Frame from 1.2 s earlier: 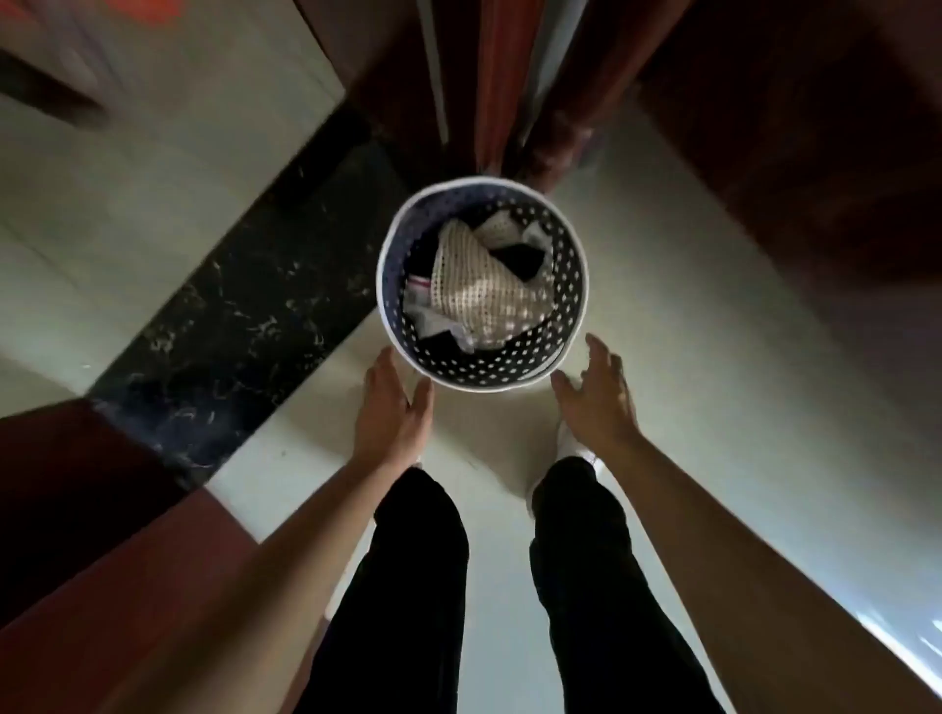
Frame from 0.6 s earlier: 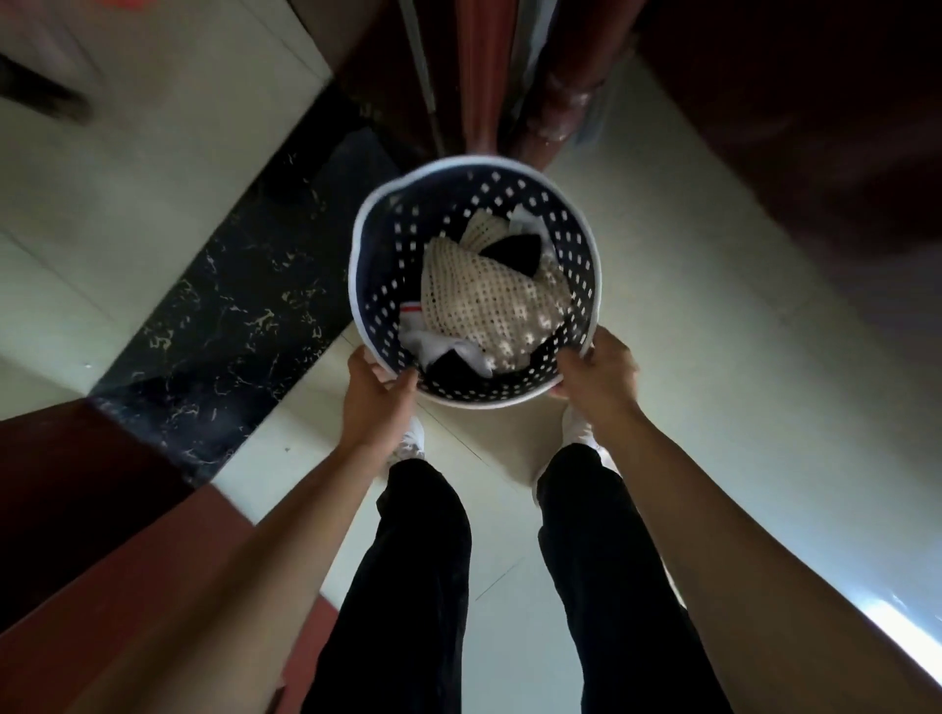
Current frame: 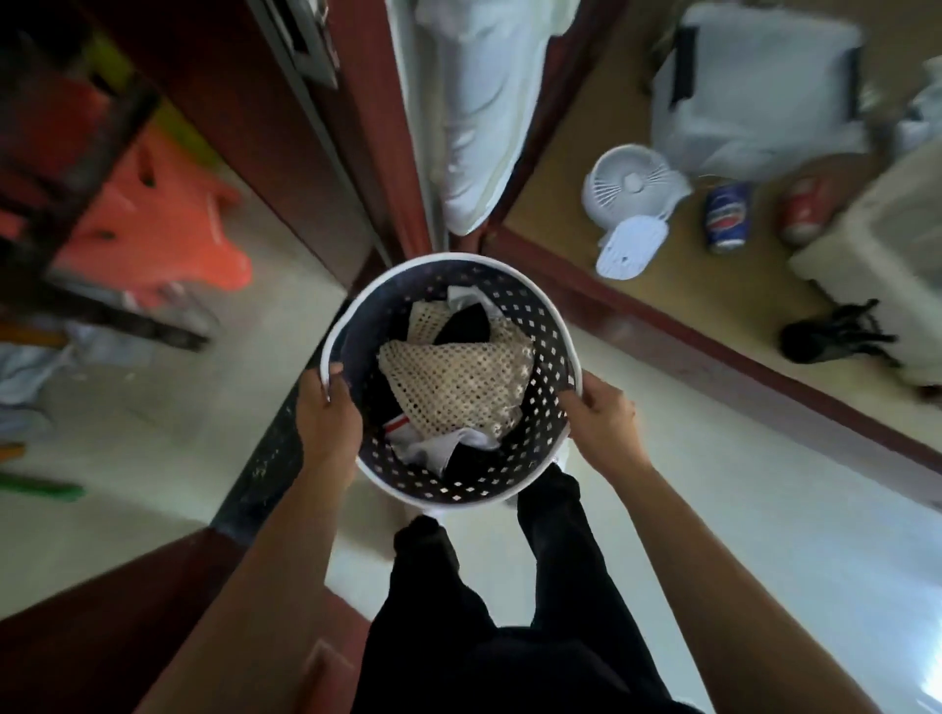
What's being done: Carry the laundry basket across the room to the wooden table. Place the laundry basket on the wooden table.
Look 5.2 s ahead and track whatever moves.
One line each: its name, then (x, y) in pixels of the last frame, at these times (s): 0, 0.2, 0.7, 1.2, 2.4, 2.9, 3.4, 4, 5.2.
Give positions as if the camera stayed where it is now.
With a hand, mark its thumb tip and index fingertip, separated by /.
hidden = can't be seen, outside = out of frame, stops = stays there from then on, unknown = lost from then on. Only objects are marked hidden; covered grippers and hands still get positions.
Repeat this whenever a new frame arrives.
round perforated laundry basket with clothes: (452, 381) (493, 387) outside outside hidden hidden hidden outside outside
left hand: (337, 373)/(341, 382) (362, 349)/(365, 350) outside outside outside unknown
right hand: (567, 395)/(562, 411) (638, 434)/(620, 442) outside unknown

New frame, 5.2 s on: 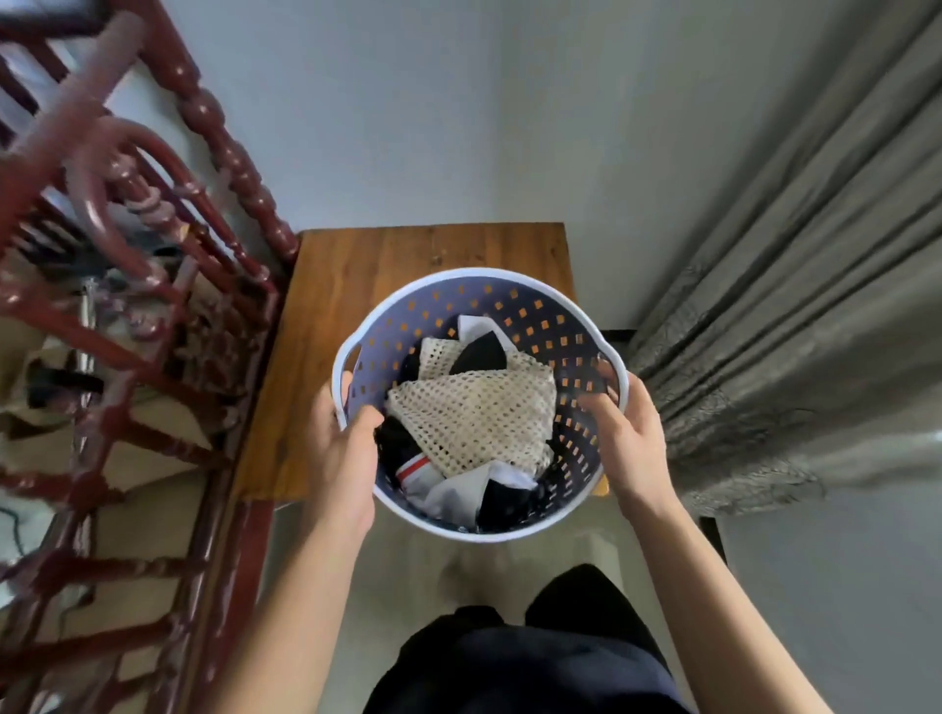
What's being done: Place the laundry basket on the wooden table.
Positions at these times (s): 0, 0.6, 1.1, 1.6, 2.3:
round perforated laundry basket with clothes: (480, 403) (472, 278) (436, 282) (399, 248) (340, 198)
left hand: (379, 407)/(371, 385) (405, 304)/(399, 285) (374, 312)/(349, 284) (342, 301)/(341, 296) (340, 255)/(330, 252)
right hand: (581, 397)/(572, 366) (538, 282)/(549, 255) (505, 303)/(529, 273) (476, 255)/(486, 232) (385, 242)/(397, 207)

